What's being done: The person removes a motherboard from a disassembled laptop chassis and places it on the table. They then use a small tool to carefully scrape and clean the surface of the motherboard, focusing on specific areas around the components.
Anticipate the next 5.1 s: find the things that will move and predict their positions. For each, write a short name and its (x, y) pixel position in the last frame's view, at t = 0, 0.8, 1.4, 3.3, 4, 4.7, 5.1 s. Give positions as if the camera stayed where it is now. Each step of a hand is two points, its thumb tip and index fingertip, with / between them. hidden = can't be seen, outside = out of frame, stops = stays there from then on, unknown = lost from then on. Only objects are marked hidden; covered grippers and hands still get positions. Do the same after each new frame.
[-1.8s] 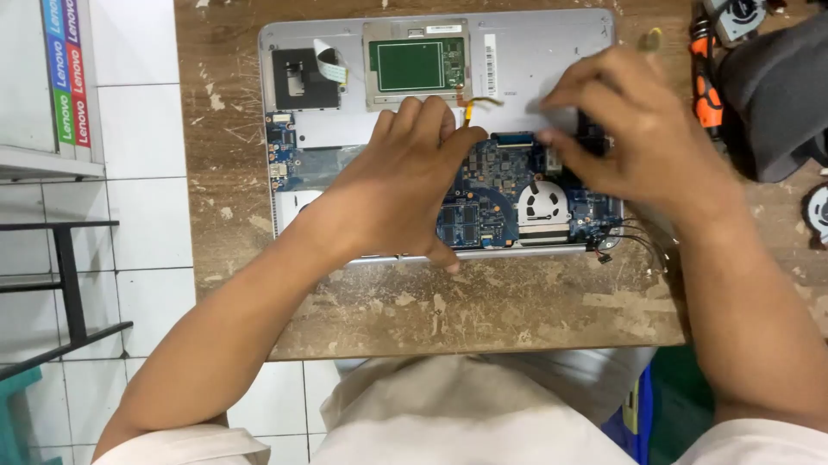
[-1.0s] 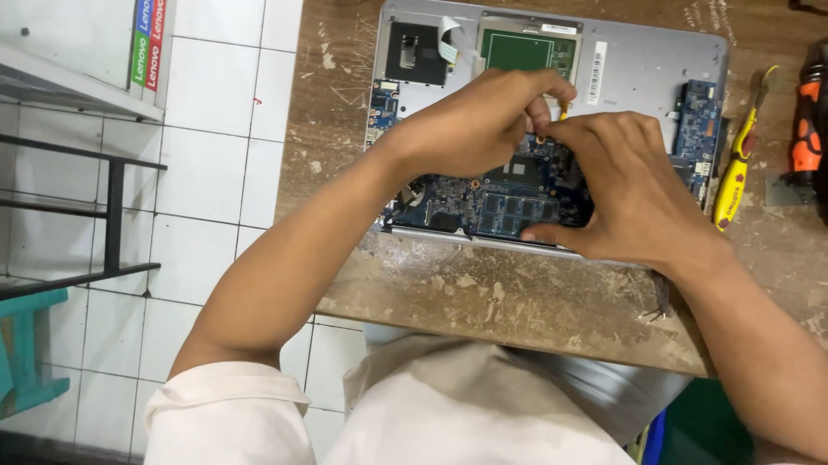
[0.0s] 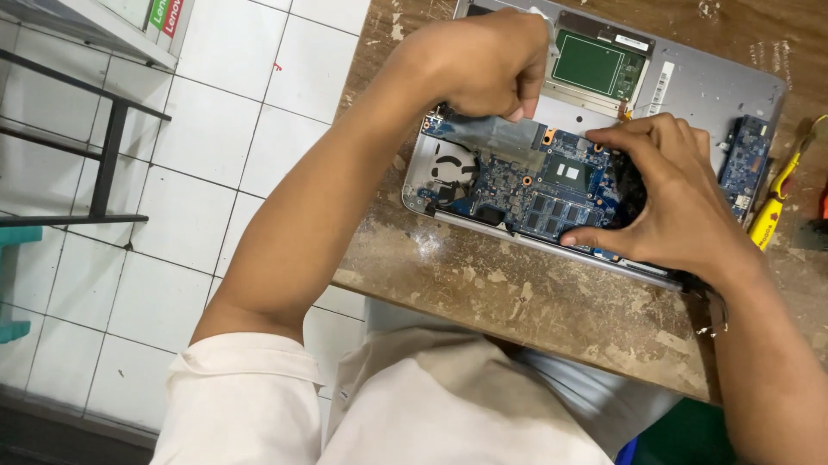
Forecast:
blue laptop motherboard: (576, 185) (596, 182) (726, 174) (563, 239) (578, 226) (590, 192) (551, 201)
silver laptop chassis: (598, 133) (598, 133) (601, 135) (603, 16) (612, 9) stops
left hand: (506, 115)/(522, 122) outside (585, 288)/(625, 199) (598, 66)/(598, 16) (561, 275)/(627, 141) (585, 182)/(557, 186) (532, 214)/(517, 210)
right hand: (571, 251)/(588, 135) (586, 261)/(621, 143) (681, 249)/(782, 124) (561, 312)/(573, 202) (555, 286)/(578, 187) outside (731, 204)/(746, 189)

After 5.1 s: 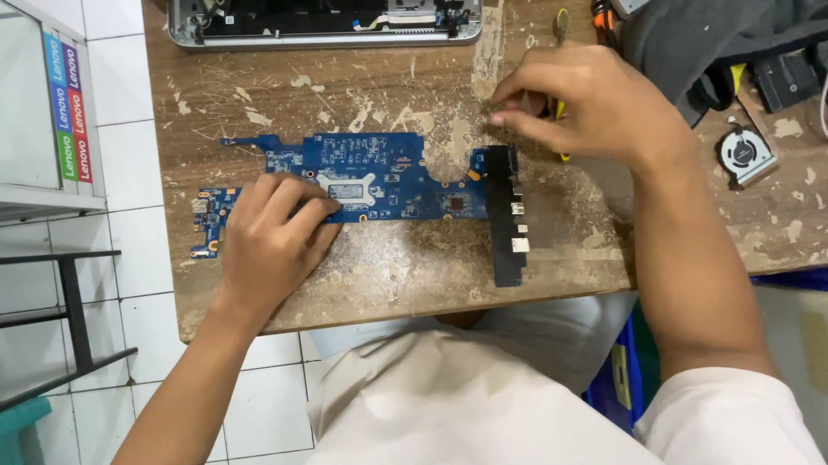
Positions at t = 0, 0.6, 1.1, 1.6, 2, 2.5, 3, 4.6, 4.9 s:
blue laptop motherboard: (369, 187) (386, 189) (368, 178) (356, 164) (354, 159) stops
black insulating film strip: (503, 216) (505, 213) (502, 215) (488, 193) (483, 188) (484, 175) (481, 160) (486, 145) (488, 136)
left hand: (343, 208)/(326, 210) (424, 234)/(409, 178) (488, 234)/(486, 137) (470, 210)/(463, 126) (483, 246)/(486, 178) (496, 239)/(478, 235) (476, 170)/(470, 169) unknown
right hand: (496, 124)/(501, 107) (519, 153)/(486, 140) (509, 167)/(505, 154) (494, 165)/(471, 117) (490, 161)/(470, 114) (487, 164)/(468, 111) (506, 151)/(478, 134) (491, 162)/(501, 156) (498, 150)/(499, 152)

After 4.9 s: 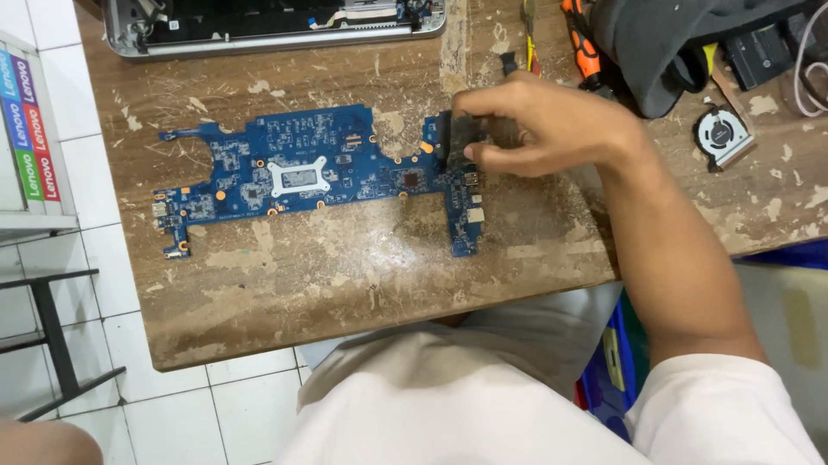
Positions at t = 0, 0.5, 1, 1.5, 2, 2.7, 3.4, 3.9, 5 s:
blue laptop motherboard: (321, 167) (321, 167) (318, 168) (318, 168) (319, 170) (321, 173) (324, 173) (321, 172) (301, 182)
black insulating film strip: (461, 137) (474, 103) (487, 74) (503, 50) (482, 37) (453, 13) outside stops
small black cleaning tool: (510, 63) (510, 63) (510, 63) (510, 63) (510, 63) (510, 63) (510, 63) (502, 70) (457, 85)
right hand: (472, 151)/(473, 153) (479, 120)/(493, 116) (487, 70)/(501, 69) (518, 28)/(520, 27) (499, 24)/(506, 12) outside (491, 20)/(518, 30) (516, 100)/(500, 65) (453, 126)/(457, 119)

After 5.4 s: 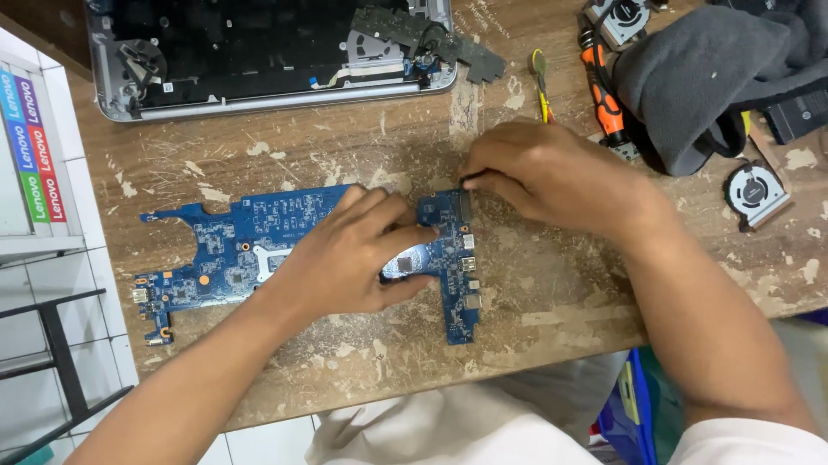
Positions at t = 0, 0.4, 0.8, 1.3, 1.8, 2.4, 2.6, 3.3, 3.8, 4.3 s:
small black cleaning tool: (476, 177) (465, 196) (462, 193) (435, 190) (425, 218) (437, 229) (456, 224) (460, 218) (452, 206) (441, 205)
left hand: (433, 285)/(430, 238) (433, 282)/(429, 233) (432, 279)/(426, 224) (427, 278)/(406, 218) (429, 281)/(405, 218) (428, 279)/(404, 218) (425, 275)/(402, 216) (421, 271)/(405, 207) stops
right hand: (475, 181)/(476, 179) (460, 206)/(455, 198) (456, 201)/(453, 195) (430, 190)/(436, 189) (426, 214)/(428, 215) (440, 230)/(435, 236) (458, 220)/(453, 226) (461, 213)/(456, 221) (455, 202)/(453, 209) (445, 201)/(447, 208)

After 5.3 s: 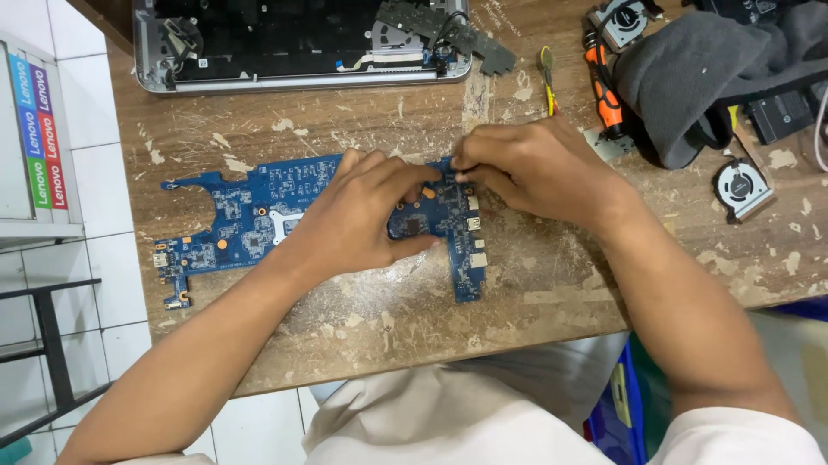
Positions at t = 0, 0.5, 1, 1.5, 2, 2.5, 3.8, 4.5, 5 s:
small black cleaning tool: (467, 171) (457, 181) (461, 182) (453, 192) (456, 193) (465, 190) (463, 199) (464, 186) (466, 196)
right hand: (470, 173)/(466, 180) (456, 180)/(454, 187) (475, 177)/(460, 186) (452, 197)/(449, 201) (453, 200)/(444, 201) (472, 190)/(458, 197) (470, 196)/(460, 204) (474, 185)/(455, 197) (473, 199)/(455, 209)

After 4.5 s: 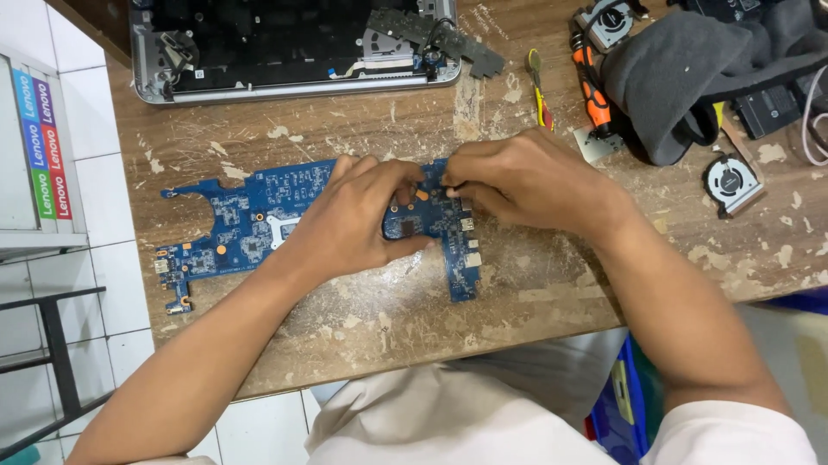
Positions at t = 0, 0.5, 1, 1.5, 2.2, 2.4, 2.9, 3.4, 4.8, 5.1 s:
small black cleaning tool: (457, 187) (458, 196) (451, 217) (456, 224) (447, 209) (451, 189) (456, 194) (445, 224) (465, 222) (461, 203)
right hand: (467, 186)/(448, 198) (466, 200)/(449, 210) (453, 215)/(442, 224) (463, 218)/(445, 233) (453, 210)/(437, 217) (453, 192)/(448, 201) (460, 197)/(454, 203) (457, 216)/(442, 227) (468, 219)/(464, 231) (468, 201)/(461, 214)

